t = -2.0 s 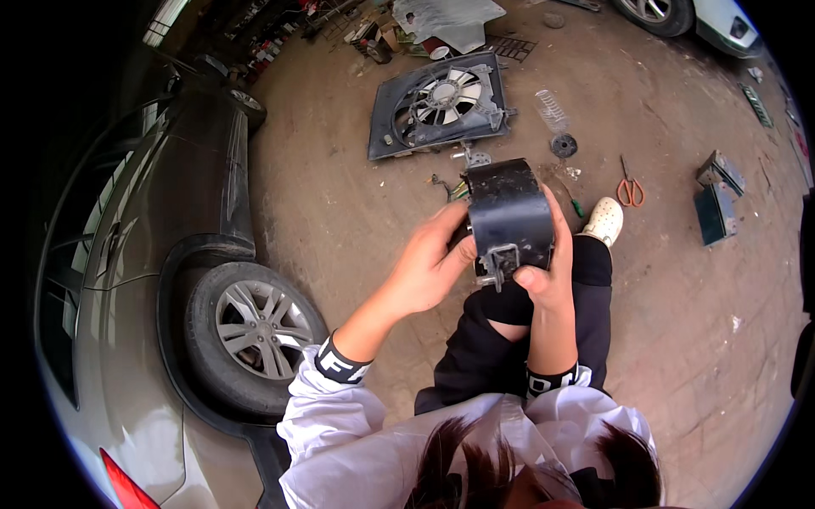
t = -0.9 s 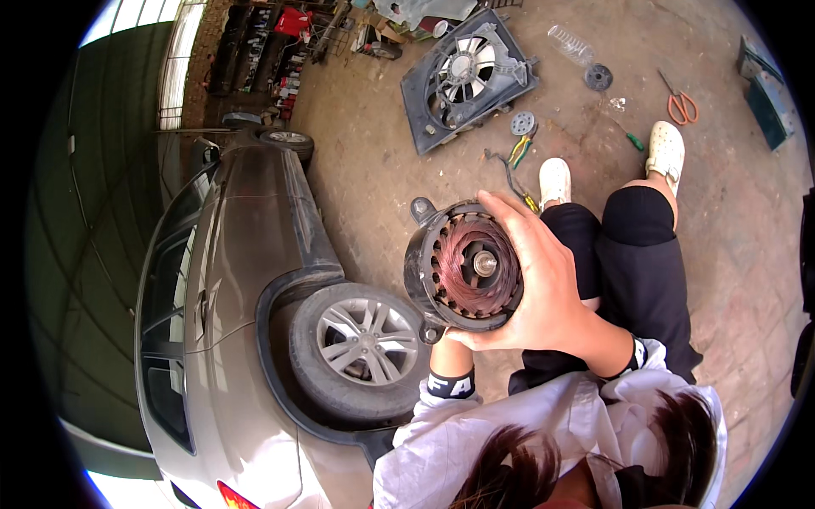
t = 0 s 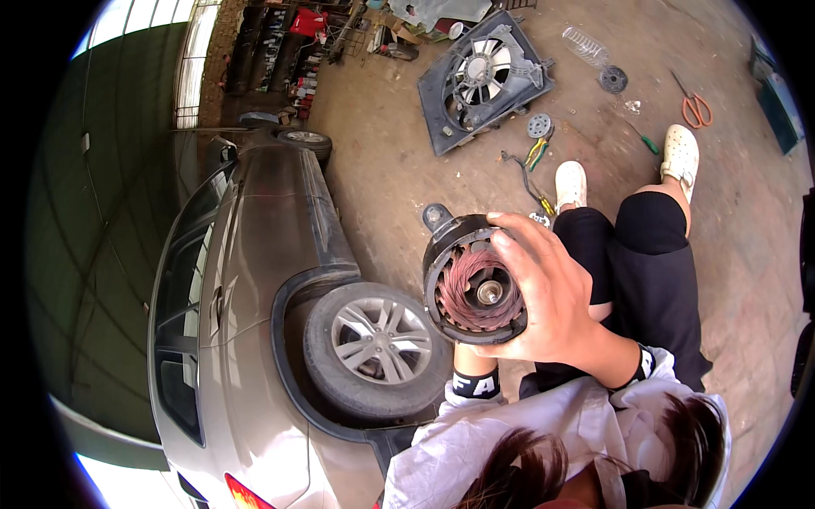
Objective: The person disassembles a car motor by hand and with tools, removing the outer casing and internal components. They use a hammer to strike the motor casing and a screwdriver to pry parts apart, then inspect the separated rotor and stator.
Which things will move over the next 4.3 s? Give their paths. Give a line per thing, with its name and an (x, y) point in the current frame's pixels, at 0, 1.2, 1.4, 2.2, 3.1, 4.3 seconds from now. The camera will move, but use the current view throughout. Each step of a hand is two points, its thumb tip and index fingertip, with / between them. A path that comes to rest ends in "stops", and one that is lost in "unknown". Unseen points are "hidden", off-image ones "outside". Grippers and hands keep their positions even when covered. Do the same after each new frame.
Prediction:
left hand: (476, 276)/(487, 239) (477, 283)/(488, 247) (480, 282)/(491, 245) (484, 297)/(493, 261) (492, 300)/(502, 263) (497, 292)/(506, 256)
right hand: (476, 318)/(497, 232) (464, 325)/(504, 219) (469, 317)/(512, 209) (464, 322)/(509, 216) (466, 346)/(520, 199) (459, 353)/(516, 210)

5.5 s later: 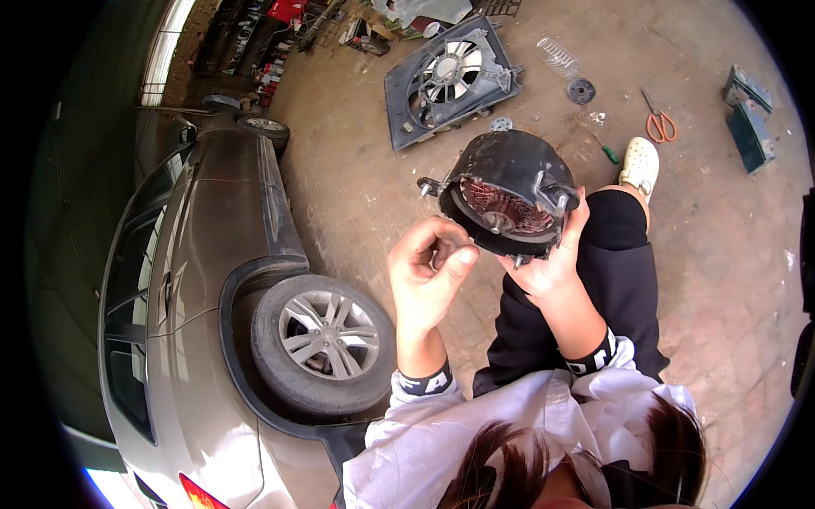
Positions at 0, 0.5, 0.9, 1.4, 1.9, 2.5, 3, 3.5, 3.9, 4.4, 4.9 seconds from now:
black round fan motor with copper windings: (507, 195) (529, 174) (528, 174) (523, 172) (496, 140) (497, 86) (554, 120) (594, 114) (588, 125) (582, 136) (584, 141)
left hand: (472, 252)/(456, 232) (536, 210)/(489, 132) (535, 193)/(502, 140) (489, 190)/(503, 159) (425, 129)/(480, 120) (466, 108)/(497, 76) (544, 129)/(546, 118) (585, 130)/(569, 104) (586, 140)/(566, 116) (564, 157)/(579, 143) (563, 159)/(580, 152)
right hand: (585, 190)/(510, 166) (599, 168)/(526, 152) (592, 161)/(525, 151) (589, 150)/(522, 144) (464, 105)/(487, 123) (477, 56)/(493, 38) (566, 136)/(588, 119) (624, 144)/(615, 125) (615, 145)/(612, 131) (571, 138)/(601, 121) (570, 143)/(603, 126)

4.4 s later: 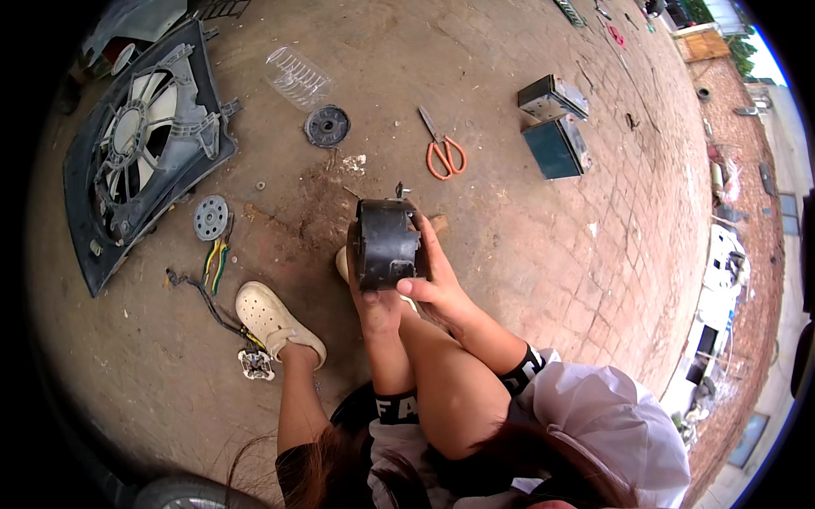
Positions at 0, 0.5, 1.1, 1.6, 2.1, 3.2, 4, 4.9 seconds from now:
black round fan motor with copper windings: (387, 243) (388, 247) (582, 290) (654, 317) (656, 253) (587, 127) (588, 126) (583, 119)
left hand: (371, 296)/(362, 233) (360, 288)/(365, 246) (379, 250)/(333, 231) (519, 219)/(505, 178) (562, 170)/(584, 153) (556, 159)/(564, 140) (561, 159)/(561, 127) (561, 155)/(563, 126)
right hand: (400, 286)/(412, 205) (391, 286)/(414, 211) (611, 270)/(572, 255) (658, 307)/(640, 289) (672, 269)/(653, 253) (577, 125)/(595, 124) (579, 120)/(586, 125) (570, 116)/(596, 118)

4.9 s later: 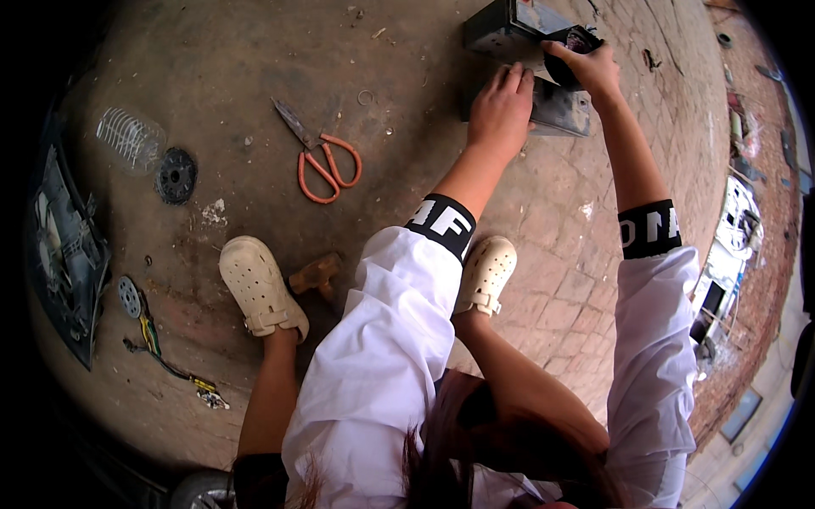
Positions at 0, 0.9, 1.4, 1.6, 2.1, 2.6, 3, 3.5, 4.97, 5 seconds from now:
rusty hammer with dark handle: (326, 288) (348, 311) (426, 276) (578, 195) (615, 148) (616, 140) (670, 135) (648, 138) (439, 219) (440, 221)
left hand: (530, 119)/(531, 71) (223, 354)/(221, 324) (268, 306)/(270, 285) (296, 267)/(302, 254) (297, 260)/(302, 252) (296, 258)/(301, 251) (294, 262)/(300, 256) (296, 260)/(303, 254) (302, 281)/(308, 272) (301, 281)/(308, 272)
right hand: (547, 49)/(596, 52) (342, 323)/(354, 310) (394, 268)/(415, 282) (572, 173)/(563, 205) (626, 110)/(608, 138) (628, 101)/(612, 133) (678, 118)/(651, 140) (651, 113)/(632, 143) (445, 228)/(454, 211) (446, 230)/(454, 214)

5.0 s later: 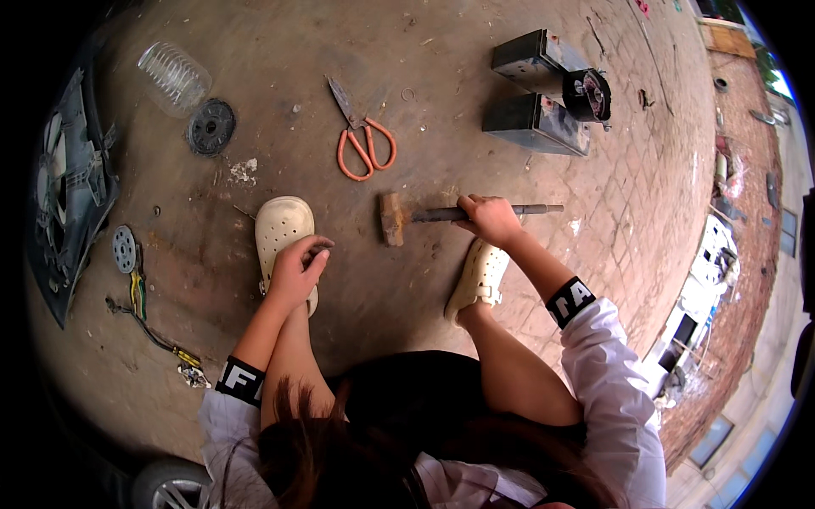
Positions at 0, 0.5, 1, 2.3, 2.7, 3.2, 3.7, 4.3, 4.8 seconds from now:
black round fan motor with copper windings: (587, 95) (587, 95) (587, 95) (587, 95) (587, 95) (587, 95) (585, 91) (602, 171) (652, 346)
rusty hammer with dark handle: (456, 214) (452, 239) (636, 201) (622, 163) (525, 207) (445, 209) stops
left hand: (324, 252)/(330, 244) (320, 253)/(325, 248) (314, 249)/(314, 248) (313, 249)/(313, 248) (317, 249)/(316, 248) (314, 249)/(315, 248) (317, 252)/(316, 249) (319, 248)/(320, 247) (327, 236)/(324, 227)
right hand: (458, 224)/(468, 210) (445, 249)/(466, 244) (635, 207)/(611, 215) (629, 144)/(609, 162) (522, 215)/(525, 225) (555, 126)/(597, 119) (565, 96)/(601, 102) (644, 203)/(599, 145) (697, 346)/(669, 280)

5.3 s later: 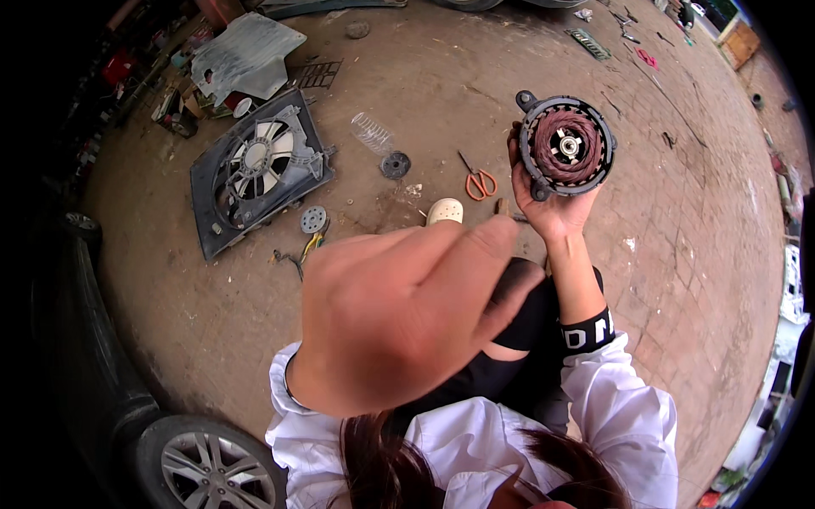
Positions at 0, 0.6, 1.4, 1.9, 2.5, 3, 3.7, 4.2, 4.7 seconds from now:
black round fan motor with copper windings: (567, 146) (531, 172) (504, 197) (469, 213) (423, 260) (410, 264) (402, 266) (386, 268) (395, 271)
left hand: (493, 271)/(484, 227) (550, 302)/(562, 275) (507, 226)/(502, 203) (439, 250)/(428, 210) (407, 302)/(411, 235) (415, 304)/(397, 248) (374, 264)/(399, 243) (383, 278)/(375, 250) (438, 299)/(339, 258)
right hand: (602, 154)/(540, 123) (589, 170)/(528, 140) (548, 216)/(496, 179) (497, 261)/(484, 161) (464, 320)/(439, 187) (461, 271)/(428, 203) (446, 287)/(420, 214) (451, 301)/(416, 225) (466, 287)/(415, 229)

